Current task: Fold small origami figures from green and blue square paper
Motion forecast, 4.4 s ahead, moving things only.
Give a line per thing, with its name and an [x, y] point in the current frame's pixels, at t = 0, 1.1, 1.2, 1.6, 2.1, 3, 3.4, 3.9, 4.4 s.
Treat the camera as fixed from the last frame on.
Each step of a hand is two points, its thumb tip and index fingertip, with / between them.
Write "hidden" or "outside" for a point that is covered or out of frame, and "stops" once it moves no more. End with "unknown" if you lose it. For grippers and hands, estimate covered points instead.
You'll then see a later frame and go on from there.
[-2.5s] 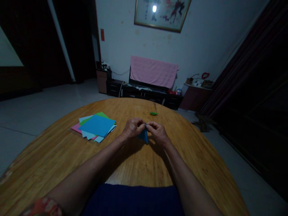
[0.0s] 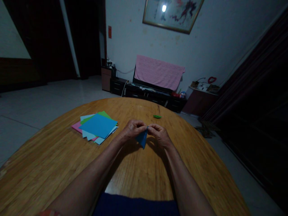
left hand: [148, 128]/[145, 130] [148, 129]/[145, 131] [148, 129]/[144, 131] [146, 128]/[144, 129] [147, 127]/[143, 130] [146, 126]/[145, 124] [146, 127]/[147, 128] [149, 128]/[145, 129] [148, 129]/[144, 130]

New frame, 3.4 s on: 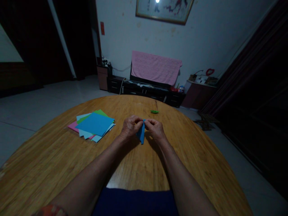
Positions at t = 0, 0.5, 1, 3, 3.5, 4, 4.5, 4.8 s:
left hand: [142, 122]/[143, 123] [144, 123]/[141, 124] [144, 123]/[140, 125] [142, 126]/[141, 128] stops
right hand: [144, 121]/[145, 124] [144, 122]/[144, 124] [143, 123]/[143, 124] [143, 124]/[143, 126] [143, 125]/[143, 128] stops

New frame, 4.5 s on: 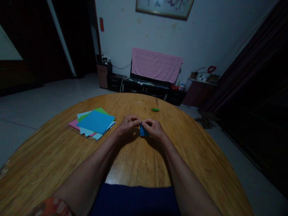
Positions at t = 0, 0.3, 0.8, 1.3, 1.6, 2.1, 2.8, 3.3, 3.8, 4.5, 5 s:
folded blue origami paper: [143, 131] [143, 130] [143, 130] [142, 131] [142, 124] [148, 121] [146, 129] [146, 132] [145, 123] [145, 120] [143, 121]
left hand: [142, 123]/[140, 125] [143, 123]/[140, 125] [143, 123]/[139, 125] [139, 122]/[137, 124] [137, 117]/[135, 121] [139, 119]/[138, 121] [143, 120]/[141, 122] [142, 121]/[140, 123] [136, 116]/[135, 118] [139, 116]/[137, 117] [141, 116]/[138, 116]
right hand: [142, 124]/[143, 127] [143, 123]/[143, 126] [143, 124]/[143, 127] [142, 125]/[143, 128] [145, 125]/[145, 125] [153, 117]/[154, 118] [146, 122]/[146, 123] [143, 125]/[143, 124] [152, 116]/[152, 115] [150, 118]/[152, 111] [148, 119]/[146, 119]

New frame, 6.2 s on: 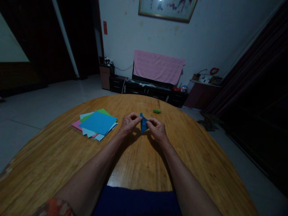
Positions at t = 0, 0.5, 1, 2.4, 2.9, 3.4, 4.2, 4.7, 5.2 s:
folded blue origami paper: [144, 124] [146, 122] [146, 121] [145, 131] [144, 128] [145, 130] stops
left hand: [143, 118]/[140, 120] [145, 121]/[143, 123] [146, 122]/[143, 124] [144, 123]/[142, 123] [143, 122]/[142, 121] [144, 123]/[142, 121] [145, 124]/[145, 122] [146, 125]/[146, 123] [146, 124]/[147, 123]

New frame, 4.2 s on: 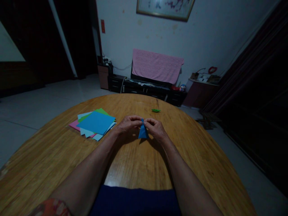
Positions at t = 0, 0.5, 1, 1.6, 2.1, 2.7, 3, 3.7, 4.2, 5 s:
folded blue origami paper: [143, 131] [143, 130] [144, 130] [144, 130] [144, 130] [146, 131] [146, 131] [147, 132] stops
left hand: [143, 123]/[143, 121] [144, 124]/[145, 122] [145, 123]/[146, 122] [146, 122]/[146, 123] [147, 122]/[145, 123] [147, 124]/[145, 124] [147, 123]/[144, 124] [149, 124]/[146, 124] [148, 124]/[145, 124] [149, 126]/[147, 126]
right hand: [143, 122]/[145, 123] [145, 121]/[144, 124] [145, 121]/[145, 125] [146, 121]/[145, 124] [146, 121]/[145, 124] [146, 121]/[146, 125] [147, 121]/[147, 124] [148, 122]/[149, 125] stops

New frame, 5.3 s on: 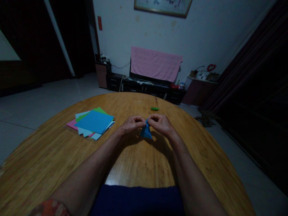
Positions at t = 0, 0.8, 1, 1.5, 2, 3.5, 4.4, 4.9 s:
folded blue origami paper: [147, 131] [144, 131] [143, 131] [141, 130] [140, 129] [144, 128] [150, 122] [150, 123]
left hand: [147, 124]/[144, 125] [147, 123]/[145, 123] [147, 123]/[144, 124] [146, 122]/[144, 122] [145, 124]/[145, 122] [139, 131]/[136, 134] [141, 129]/[141, 134] [142, 131]/[141, 135]
right hand: [148, 120]/[147, 122] [148, 121]/[147, 121] [147, 122]/[146, 121] [146, 122]/[146, 122] [146, 122]/[147, 123] [149, 128]/[145, 121] [152, 126]/[150, 120] [152, 127]/[151, 122]

